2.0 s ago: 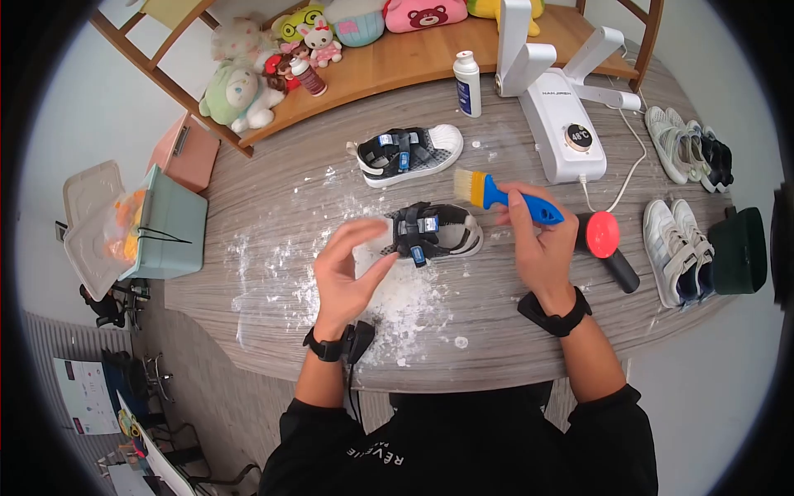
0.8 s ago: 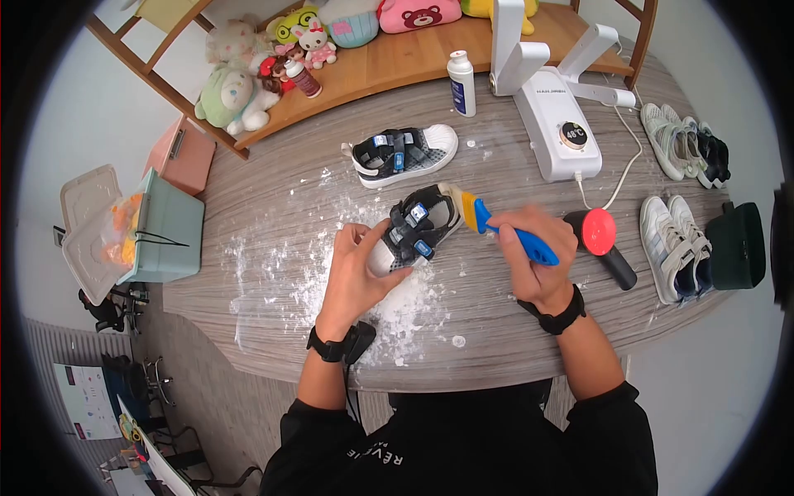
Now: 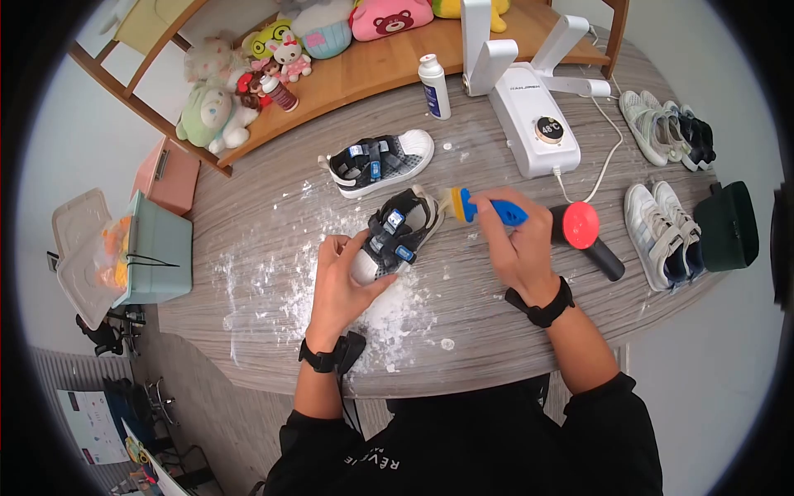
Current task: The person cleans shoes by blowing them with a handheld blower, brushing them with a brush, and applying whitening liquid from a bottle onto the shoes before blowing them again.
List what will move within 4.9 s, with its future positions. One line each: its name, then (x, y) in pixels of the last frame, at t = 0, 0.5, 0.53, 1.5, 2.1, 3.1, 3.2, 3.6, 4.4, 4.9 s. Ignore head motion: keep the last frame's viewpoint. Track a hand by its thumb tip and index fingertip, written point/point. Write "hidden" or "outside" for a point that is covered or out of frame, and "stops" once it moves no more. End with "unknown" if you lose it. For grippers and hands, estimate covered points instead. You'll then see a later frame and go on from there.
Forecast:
black strap sneaker with white toe: (398, 233) (402, 239) (402, 240) (411, 255) (412, 250) (410, 246) (409, 247) (406, 245) (377, 231) (370, 241)
blue-handled brush: (481, 208) (492, 197) (490, 198) (467, 217) (488, 196) (487, 200) (484, 208) (489, 218) (484, 220) (462, 223)
left hand: (388, 280)/(365, 235) (388, 284)/(369, 237) (388, 285)/(370, 237) (379, 287)/(382, 253) (379, 287)/(382, 253) (377, 286)/(380, 251) (377, 285)/(379, 251) (379, 283)/(375, 245) (342, 259)/(329, 219) (332, 252)/(335, 243)
right hand: (482, 205)/(479, 205) (497, 192)/(486, 192) (493, 192)/(483, 193) (493, 206)/(475, 208) (505, 183)/(490, 189) (500, 191)/(487, 193) (499, 196)/(487, 200) (497, 200)/(486, 207) (491, 203)/(479, 212) (465, 215)/(457, 217)

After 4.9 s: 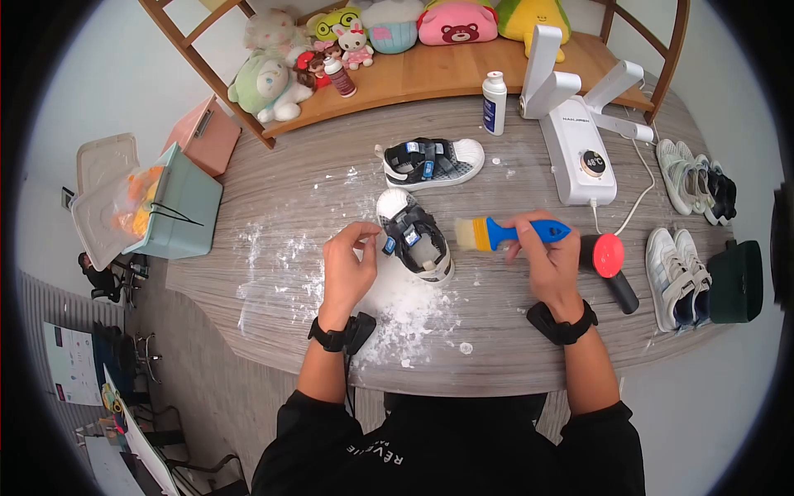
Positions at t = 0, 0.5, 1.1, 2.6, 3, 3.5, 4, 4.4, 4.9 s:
black strap sneaker with white toe: (413, 236) (418, 247) (427, 233) (387, 148) (417, 112) (424, 131) (404, 140) (398, 142) (392, 142)
blue-handled brush: (509, 233) (485, 258) (476, 271) (496, 247) (497, 246) (495, 247) (497, 246) (495, 245) (502, 236)
left hand: (373, 239)/(378, 231) (386, 242)/(395, 229) (410, 277)/(398, 214) (368, 181)/(347, 140) (399, 126)/(393, 92) (397, 147)/(391, 127) (396, 160)/(375, 129) (432, 204)/(382, 144) (417, 190)/(387, 158)
right hand: (514, 226)/(505, 227) (490, 250)/(483, 253) (483, 270)/(477, 264) (512, 282)/(501, 259) (512, 283)/(507, 264) (512, 284)/(506, 266) (514, 285)/(508, 268) (513, 286)/(506, 266) (513, 273)/(512, 260)

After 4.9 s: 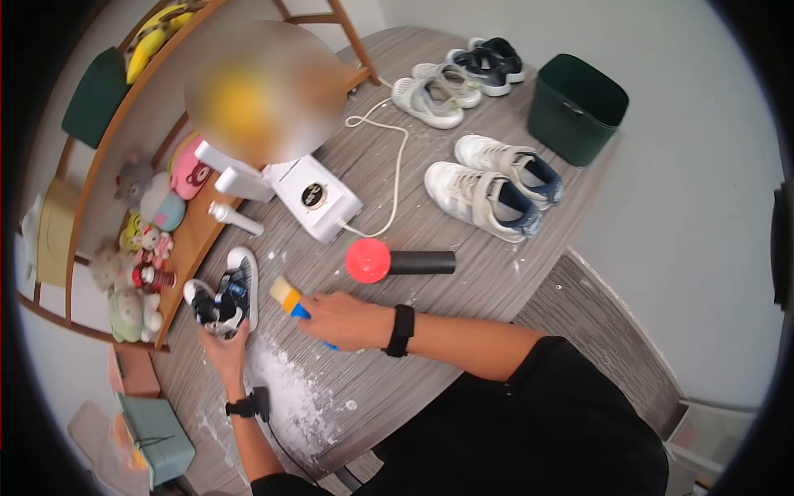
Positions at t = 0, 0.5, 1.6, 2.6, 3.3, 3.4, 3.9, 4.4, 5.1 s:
black strap sneaker with white toe: (205, 305) (209, 315) (234, 354) (211, 349) (351, 110) (350, 128) (360, 151) stops
black strap sneaker with white toe: (237, 290) (250, 301) (252, 320) (230, 302) (379, 80) (371, 99) (378, 119) stops
blue-handled brush: (301, 311) (290, 304) (318, 307) stops
left hand: (244, 321)/(212, 317) (248, 337)/(225, 342) (205, 381)/(205, 384) (213, 375)/(214, 378) (210, 378)/(211, 381) (210, 377)/(212, 380) (208, 377)/(211, 382) (227, 437)/(236, 444) (303, 456)/(295, 455)
right hand: (329, 330)/(319, 323) (319, 331)/(305, 319) (272, 390)/(247, 355) (257, 396)/(256, 373) (374, 131)/(387, 96) (367, 146)/(378, 111) (388, 122)/(386, 96) (480, 64)/(484, 59) (451, 79)/(455, 69)

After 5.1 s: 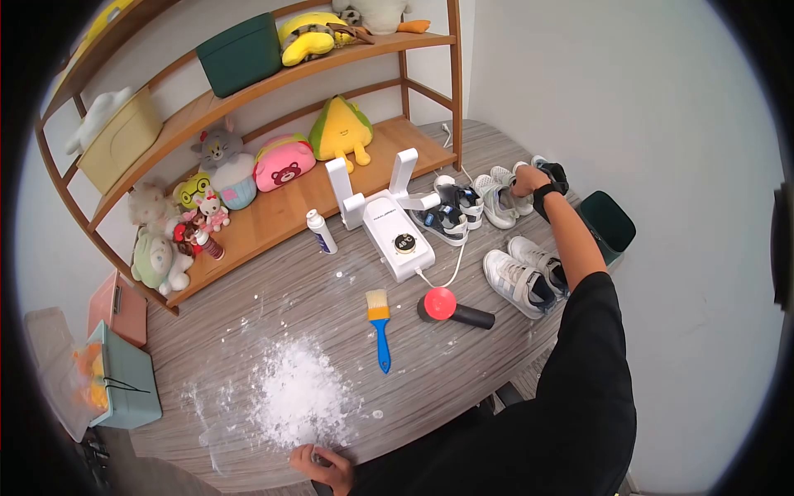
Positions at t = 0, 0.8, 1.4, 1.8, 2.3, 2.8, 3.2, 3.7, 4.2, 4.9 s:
white and mint mesh sneaker: (495, 202) (495, 204) (499, 173) (394, 259) (284, 359) (282, 350) (286, 376) (308, 413) stops
white and mint mesh sneaker: (511, 188) (514, 192) (523, 176) (411, 223) (291, 342) (298, 350) stops
red and black handheld blower: (448, 309) (448, 309) (448, 309) (448, 309) (448, 309) (440, 305) (445, 298) (422, 305) (336, 377) (319, 362)
left hand: (314, 451)/(309, 447) (316, 452)/(310, 447) (316, 452)/(312, 449) (324, 449)/(320, 446) (323, 419)/(291, 404) (302, 384)/(274, 375) (304, 406)/(274, 399) (321, 439)/(308, 432) (320, 440)/(310, 436) (329, 437)/(294, 430)
right hand: (517, 190)/(521, 182) (506, 208)/(519, 196) (512, 175)/(528, 176) (430, 263)/(452, 260) (299, 355)/(314, 343) (426, 330)/(432, 313) (449, 325)/(452, 304) (416, 341)/(423, 320) (335, 402)/(341, 385) (329, 385)/(323, 362)

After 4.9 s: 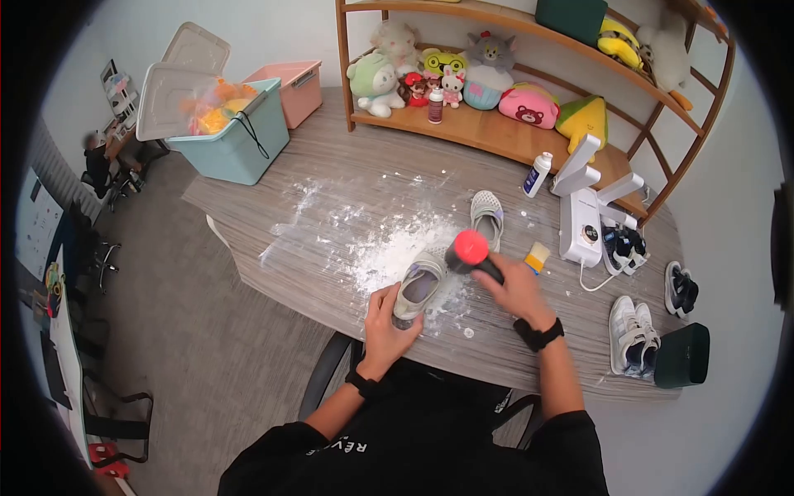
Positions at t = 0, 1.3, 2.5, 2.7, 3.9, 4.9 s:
white and mint mesh sneaker: (421, 284) (431, 277) (424, 278) (427, 279) (439, 284) (472, 265)
red and black handheld blower: (471, 254) (556, 264) (560, 257) stops
white bottle with blue label: (537, 175) (537, 175) (558, 228) (538, 230) (494, 256) (529, 259)
left hand: (419, 316)/(400, 284) (420, 313)/(404, 280) (416, 314)/(396, 285) (418, 314)/(397, 285) (424, 317)/(412, 282) (440, 270)/(462, 240)
right hand: (476, 274)/(485, 254) (566, 253)/(575, 254) (543, 230)/(557, 206) (535, 244)/(531, 219) (496, 261)/(495, 247) (525, 265)/(539, 250)

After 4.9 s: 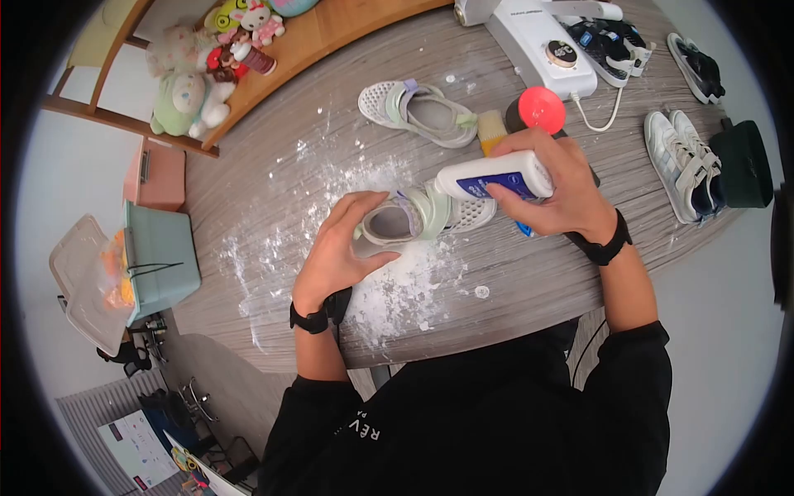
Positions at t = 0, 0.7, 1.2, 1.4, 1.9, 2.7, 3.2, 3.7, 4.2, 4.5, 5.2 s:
white and mint mesh sneaker: (424, 215) (427, 212) (425, 213) (420, 207) (407, 195) (409, 198) (406, 196) (410, 196) (410, 203) (418, 205) (432, 231)
white bottle with blue label: (493, 179) (529, 177) (548, 177) (540, 163) (519, 195) (530, 164) (520, 190) (503, 214) (506, 181) (504, 201) (508, 199)
left hand: (392, 252)/(386, 198) (394, 248)/(386, 205) (394, 251)/(383, 206) (395, 251)/(384, 210) (393, 247)/(378, 215) (398, 247)/(381, 215) (395, 243)/(376, 216) (401, 245)/(382, 217) (405, 248)/(387, 219) (402, 252)/(387, 215) (387, 253)/(402, 204)
right hand: (493, 189)/(500, 154) (537, 182)/(541, 164) (552, 176)/(554, 159) (547, 161)/(549, 144) (536, 197)/(528, 167) (545, 173)/(540, 145) (534, 203)/(524, 175) (519, 217)/(509, 190) (511, 209)/(502, 174) (518, 212)/(507, 187) (524, 201)/(519, 179)

